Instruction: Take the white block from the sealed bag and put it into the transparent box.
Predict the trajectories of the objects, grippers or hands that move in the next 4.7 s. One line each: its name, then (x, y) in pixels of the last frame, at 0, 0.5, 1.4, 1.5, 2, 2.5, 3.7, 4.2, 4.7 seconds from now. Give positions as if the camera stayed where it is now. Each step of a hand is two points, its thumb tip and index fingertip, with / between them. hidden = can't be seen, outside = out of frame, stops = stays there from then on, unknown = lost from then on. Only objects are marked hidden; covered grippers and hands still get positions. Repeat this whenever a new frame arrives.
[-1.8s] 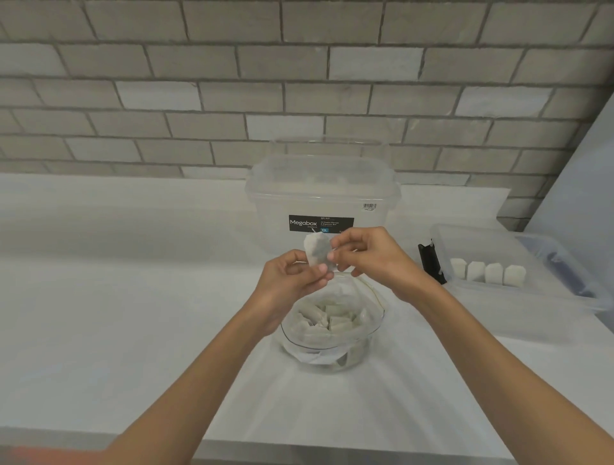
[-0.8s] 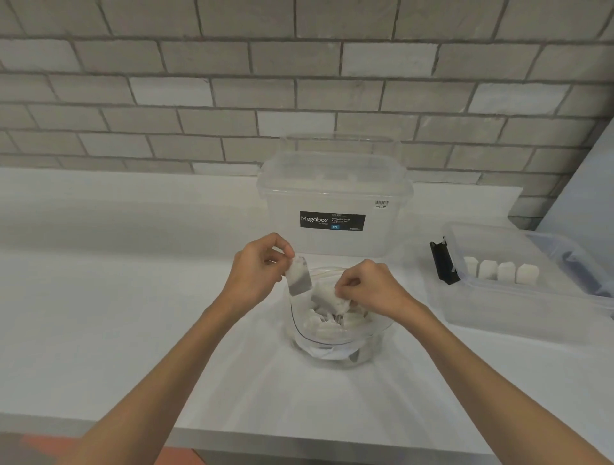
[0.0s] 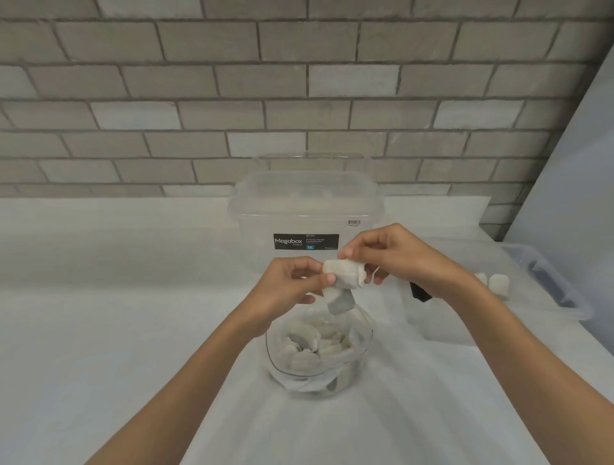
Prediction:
white tea bag sachet: (339, 300) (389, 287) (453, 270) (450, 275) (451, 279) (439, 282) hidden (445, 283) (445, 283)
white tea bag sachet: (343, 273) (427, 226) (501, 260) (498, 265) (486, 274) (468, 278) hidden (462, 283) (462, 283)
left hand: (335, 277)/(332, 279) (404, 237)/(400, 232) (455, 252)/(462, 259) (451, 259)/(457, 267) (438, 257)/(443, 258) (446, 242)/(445, 244) (352, 265)/(350, 269) (291, 310)/(296, 311) (310, 331)/(310, 318)
right hand: (347, 252)/(341, 262) (425, 217)/(420, 227) (497, 252)/(489, 257) (495, 257)/(487, 261) (478, 269)/(472, 272) (458, 276)/(457, 276) (373, 242)/(370, 249) (308, 318)/(313, 321) (319, 316)/(314, 320)

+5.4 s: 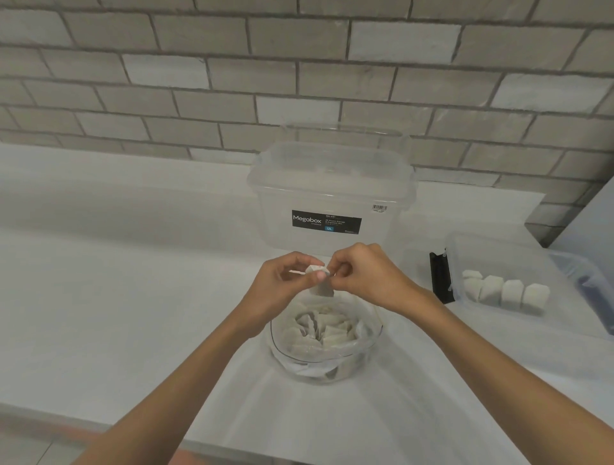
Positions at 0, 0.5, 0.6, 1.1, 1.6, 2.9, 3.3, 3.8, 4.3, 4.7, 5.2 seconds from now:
white tea bag sachet: (320, 282) (304, 281) (304, 285) (331, 278) (375, 250) (460, 240) (503, 259) (524, 302) (518, 300) stops
white tea bag sachet: hidden hidden (330, 311) (363, 238) (402, 235) (509, 290) (526, 290) (526, 290) (526, 290) (526, 290) hidden
left hand: (325, 273)/(324, 266) (309, 267)/(309, 266) (307, 264)/(305, 258) (332, 263)/(333, 262) (394, 231)/(389, 233) (470, 231)/(472, 231) (516, 248)/(517, 247) (535, 289)/(535, 290) (523, 275)/(525, 270) (511, 231)/(509, 226) (342, 258)/(343, 257)
right hand: (330, 281)/(326, 280) (329, 311)/(321, 314) (330, 300)/(324, 303) (367, 247)/(370, 245) (400, 257)/(401, 250) (511, 276)/(499, 279) (552, 248)/(533, 248) outside outside (576, 227)/(560, 224) (395, 238)/(383, 238)

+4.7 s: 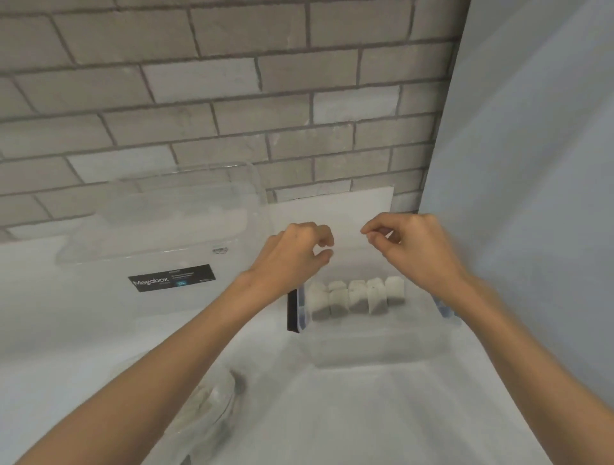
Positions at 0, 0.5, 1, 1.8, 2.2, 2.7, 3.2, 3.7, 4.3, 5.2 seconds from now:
white tea bag sachet: hidden hidden hidden (154, 367) (158, 338) (143, 340) (151, 312) (153, 312) (124, 343) (127, 357)
left hand: (329, 246)/(330, 240) (167, 326)/(170, 324) (175, 385)/(181, 384) (151, 353)/(148, 352) (136, 334)/(147, 323) (134, 316)/(132, 320) (162, 338)/(160, 317) (160, 322)/(155, 301) (128, 332)/(127, 338) (115, 347)/(130, 351)
right hand: (371, 231)/(360, 231) (208, 291)/(199, 293) (181, 362)/(173, 370) (164, 366)/(165, 367) (160, 352)/(138, 358) (151, 355)/(150, 352) (158, 299)/(152, 305) (160, 311)/(162, 307) (184, 391)/(174, 398) (188, 333)/(179, 340)

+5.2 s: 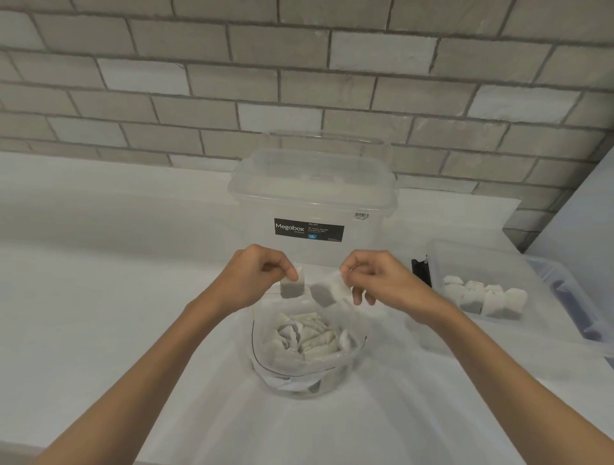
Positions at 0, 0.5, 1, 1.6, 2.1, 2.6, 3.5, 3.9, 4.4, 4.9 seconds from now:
white tea bag sachet: (292, 283) (342, 248) (424, 261) (511, 275) (518, 314) (506, 304) hidden hidden hidden hidden
white tea bag sachet: (329, 290) (358, 229) (402, 237) (574, 267) outside (612, 281) (526, 314) (520, 311) stops
left hand: (281, 271)/(297, 278) (348, 235)/(348, 235) (386, 237)/(390, 235) (513, 263)/(525, 260) (515, 302)/(520, 305) (532, 280)/(520, 276) (499, 245)/(489, 252) (478, 247)/(472, 246) (320, 311)/(319, 317) (291, 328)/(301, 332)
right hand: (347, 278)/(343, 281) (361, 253)/(355, 245) (406, 217)/(401, 214) (590, 252)/(576, 251) outside outside/(612, 266) (539, 286)/(518, 277) (512, 250)/(504, 254) (350, 303)/(343, 309) (330, 330)/(323, 331)

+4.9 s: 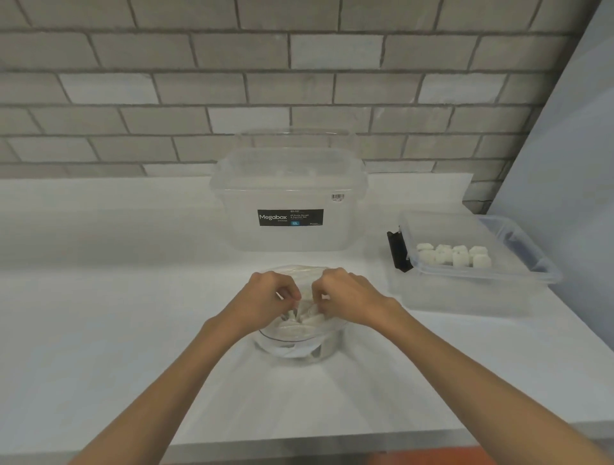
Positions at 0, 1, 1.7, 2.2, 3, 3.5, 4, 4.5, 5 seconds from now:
white tea bag sachet: hidden (307, 252) (296, 267) (283, 283) (316, 257) (407, 220) (458, 247) (451, 264) (448, 265)
white tea bag sachet: hidden hidden hidden (312, 286) (329, 230) (458, 191) (495, 242) (476, 261) (472, 263)
left hand: (288, 301)/(297, 304) (299, 240)/(299, 236) (303, 251)/(306, 254) (274, 263)/(281, 261) (328, 239)/(322, 242) (414, 208)/(417, 207) (460, 238)/(466, 238) (442, 250)/(450, 251) (442, 247)/(445, 247)
right hand: (323, 299)/(317, 302) (308, 268)/(310, 267) (320, 306)/(308, 305) (329, 276)/(328, 276) (345, 227)/(341, 217) (447, 184)/(444, 180) (493, 230)/(483, 234) (475, 245)/(466, 251) (474, 244)/(464, 247)

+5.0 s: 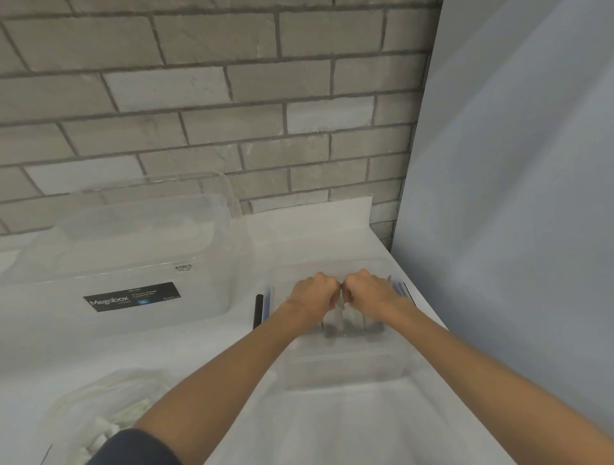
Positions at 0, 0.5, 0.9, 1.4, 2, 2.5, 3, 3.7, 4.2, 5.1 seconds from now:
white tea bag sachet: hidden hidden hidden hidden (110, 393) (75, 413) (80, 421) (58, 431) (65, 421) (134, 350)
white tea bag sachet: hidden hidden hidden hidden hidden hidden hidden (110, 417) (80, 375) (194, 322)
left hand: (326, 300)/(331, 297) (309, 277)/(315, 273) (179, 334)/(186, 331) (89, 433)/(101, 435) (92, 416)/(102, 409) (81, 393)/(92, 393) (83, 393)/(89, 390) (51, 403)/(55, 396) (73, 395)/(74, 387) (141, 329)/(149, 307)
right hand: (356, 293)/(348, 296) (339, 254)/(332, 261) (195, 310)/(194, 318) (137, 430)/(125, 440) (125, 394)/(126, 393) (106, 413)/(100, 408) (102, 405)/(101, 410) (122, 391)/(126, 392) (96, 400)/(94, 394) (200, 295)/(190, 302)

